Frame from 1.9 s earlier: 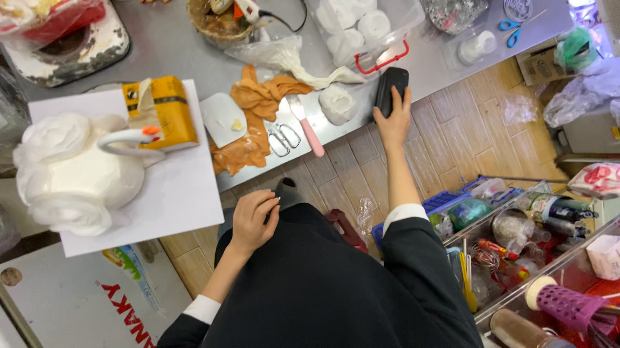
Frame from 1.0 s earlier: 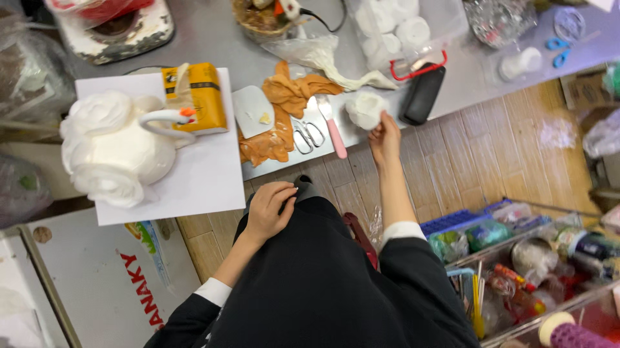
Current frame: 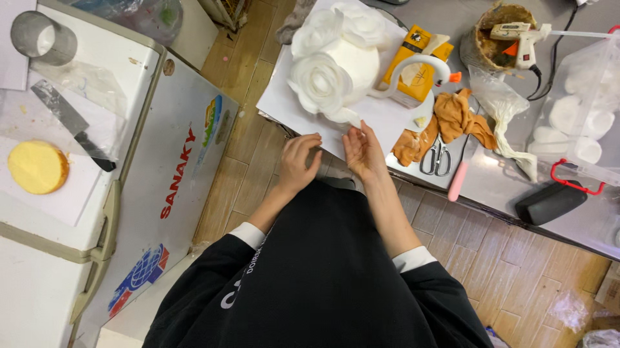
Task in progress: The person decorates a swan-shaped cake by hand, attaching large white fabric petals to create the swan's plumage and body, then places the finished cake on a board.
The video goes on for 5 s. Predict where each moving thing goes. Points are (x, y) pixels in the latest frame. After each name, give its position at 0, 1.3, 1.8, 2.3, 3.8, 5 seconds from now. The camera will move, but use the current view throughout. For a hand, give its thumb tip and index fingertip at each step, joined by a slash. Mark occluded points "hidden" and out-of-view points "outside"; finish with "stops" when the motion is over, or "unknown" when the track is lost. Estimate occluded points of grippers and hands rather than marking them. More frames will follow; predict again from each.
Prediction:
white petal flower: (342, 116) (311, 114) (308, 116) (304, 116) hidden hidden
white petal flower: (567, 114) (567, 114) (567, 114) (567, 114) (567, 114) (563, 100)
left hand: (319, 152)/(318, 142) (291, 115)/(284, 102) (272, 107)/(261, 92) (275, 112)/(267, 99) (299, 143)/(296, 137) (527, 183)/(535, 174)
right hand: (364, 124)/(361, 129) (328, 117)/(350, 117) (318, 117)/(336, 117) (316, 122)/(334, 120) (380, 148)/(387, 144) (571, 114)/(582, 110)

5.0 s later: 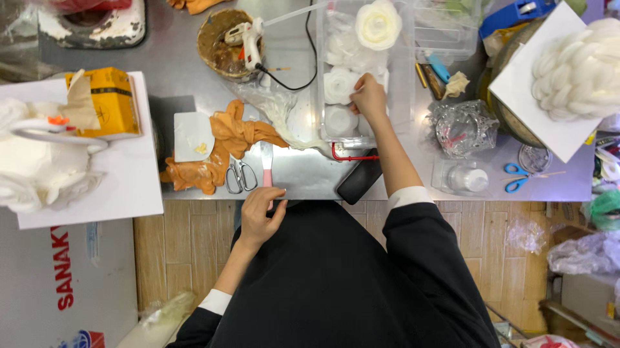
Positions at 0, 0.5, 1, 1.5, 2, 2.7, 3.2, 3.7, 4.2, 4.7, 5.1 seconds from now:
white petal flower: (340, 86) (286, 143) (202, 186) (194, 168) (155, 171) (151, 170) (150, 166) (150, 175) (159, 166) (152, 156) (156, 152)
left hand: (284, 200)/(280, 192) (263, 181)/(242, 156) (201, 208)/(191, 194) (167, 228)/(151, 224) (177, 224)/(169, 219) (180, 223)/(175, 221) (180, 224)/(175, 222) (181, 223)/(176, 222) (184, 223)/(179, 222) stops
right hand: (351, 97)/(358, 90) (314, 149)/(328, 142) (226, 215)/(225, 188) (200, 170)/(195, 153) (174, 165)/(151, 162) (163, 162)/(141, 159) (158, 163)/(145, 154) (160, 194)/(145, 167) (162, 185)/(170, 177) (157, 171)/(166, 164) (158, 171)/(170, 164)

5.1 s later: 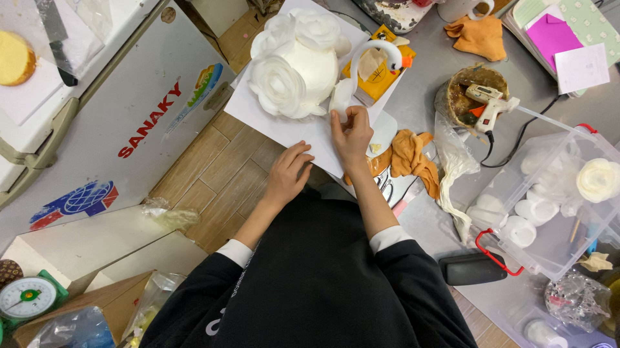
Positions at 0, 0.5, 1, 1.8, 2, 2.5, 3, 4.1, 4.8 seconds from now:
white swan cake on its square board: (300, 67) (300, 67) (300, 67) (310, 59) (313, 57) (310, 62) (321, 51) stops
white petal flower: (342, 97) (333, 95) (335, 96) (341, 94) (341, 93) (316, 107) (309, 105) stops
left hand: (311, 165)/(310, 159) (311, 166)/(311, 160) (311, 165)/(310, 160) (331, 99)/(326, 100) (331, 99)/(326, 101) (311, 122)/(300, 124) (314, 106)/(300, 101) (311, 104)/(289, 103) (323, 135)/(315, 136)
right hand: (333, 111)/(347, 114) (329, 116)/(337, 112) (333, 121)/(335, 111) (343, 108)/(351, 100) (342, 110)/(349, 108) (339, 112)/(348, 103) (340, 121)/(344, 106) (338, 116)/(345, 105) (337, 121)/(343, 111)

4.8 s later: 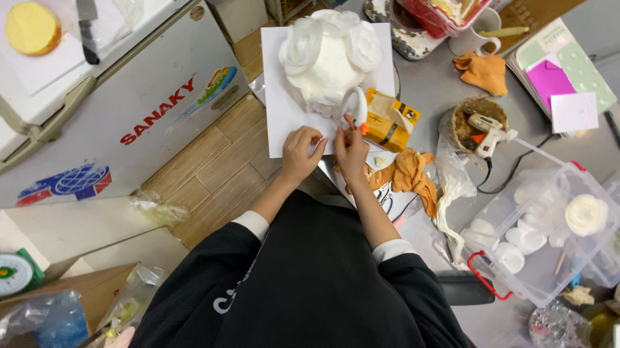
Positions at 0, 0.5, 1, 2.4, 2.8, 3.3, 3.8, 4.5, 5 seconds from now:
white swan cake on its square board: (330, 61) (328, 52) (351, 47) (359, 52) (392, 78) (359, 94) stops
yellow tissue pack: (389, 120) (389, 120) (348, 138) (428, 125) stops
white petal flower: (479, 235) (479, 235) (479, 235) hidden (475, 236) (497, 265) (414, 228) (326, 150) (343, 136)
left hand: (326, 139)/(318, 139) (294, 126)/(291, 123) (313, 135)/(313, 123) (309, 143)/(308, 141) (347, 181)/(346, 173) (484, 276)/(496, 237) (400, 222)/(394, 200) (313, 157)/(306, 146) (332, 138)/(327, 126)
right hand: (339, 129)/(346, 120) (349, 151)/(365, 144) (337, 164)/(358, 131) (480, 190)/(479, 193) (468, 235)/(477, 230) (473, 232)/(455, 225) (433, 239)/(419, 217) (334, 149)/(346, 134) (351, 149)/(364, 136)

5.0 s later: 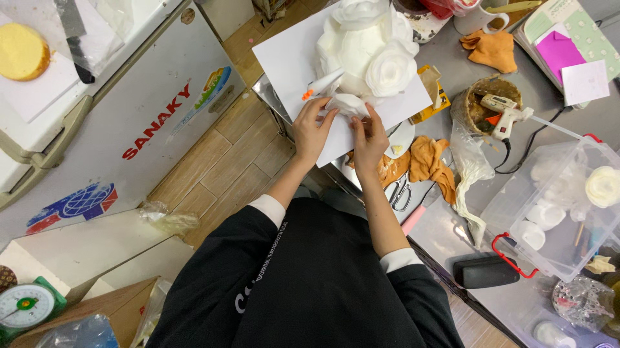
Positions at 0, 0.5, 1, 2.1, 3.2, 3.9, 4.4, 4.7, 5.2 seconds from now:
white swan cake on its square board: (364, 50) (364, 50) (360, 52) (374, 56) (392, 56) (397, 54) (454, 91) stops
white petal flower: (347, 104) (342, 98) (339, 91) (339, 83) (339, 83) hidden hidden hidden hidden
white petal flower: (529, 235) (529, 235) (529, 235) (529, 235) (529, 235) (529, 235) (512, 218) (517, 210) (565, 218)
left hand: (335, 109)/(329, 97) (342, 110)/(327, 94) (337, 103)/(326, 86) (340, 106)/(328, 92) (326, 140)/(323, 123) (332, 153)/(337, 143) (417, 192)/(429, 185) (444, 218)/(457, 211) (435, 212)/(437, 200)
right hand: (354, 119)/(366, 105) (346, 111)/(354, 117) (342, 122)/(348, 122) (397, 105)/(400, 99) (425, 59)/(421, 32) (487, 202)/(497, 200) (507, 208)/(529, 210) (502, 211)/(520, 203) (581, 225)/(560, 180)

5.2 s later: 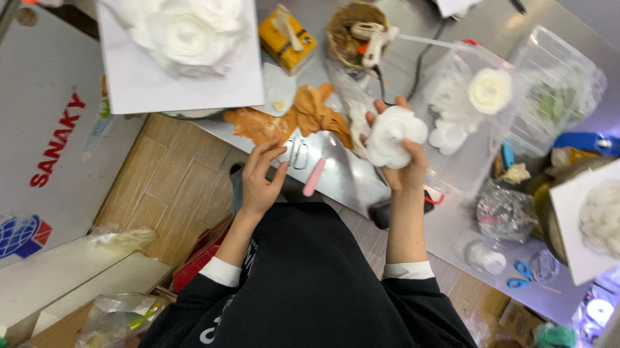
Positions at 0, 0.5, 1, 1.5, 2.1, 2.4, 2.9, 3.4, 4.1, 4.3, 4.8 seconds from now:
white swan cake on its square board: (181, 27) (181, 27) (181, 27) (181, 27) (181, 27) (158, 59) (181, 63) stops
white petal flower: (395, 137) (207, 159) (178, 36) (162, 66) (175, 86) (176, 83) (151, 84) (165, 80) (174, 95) (166, 91) (167, 91)
left hand: (286, 163)/(282, 150) (208, 161)/(202, 142) (199, 143)/(194, 119) (216, 143)/(191, 100) (222, 144)/(199, 106) (190, 132)/(166, 108) (199, 133)/(169, 107) (198, 131)/(169, 105) (180, 131)/(159, 108) (171, 121)/(160, 98) (179, 117)/(162, 89)
right hand: (415, 142)/(403, 97) (226, 157)/(228, 132) (199, 33)/outside (175, 53)/(189, 43) (182, 68)/(190, 65) (192, 67)/(196, 70) (165, 114)/(157, 90) (172, 104)/(172, 97) (199, 82)/(198, 75) (244, 68)/(247, 65) (235, 100)/(233, 86)

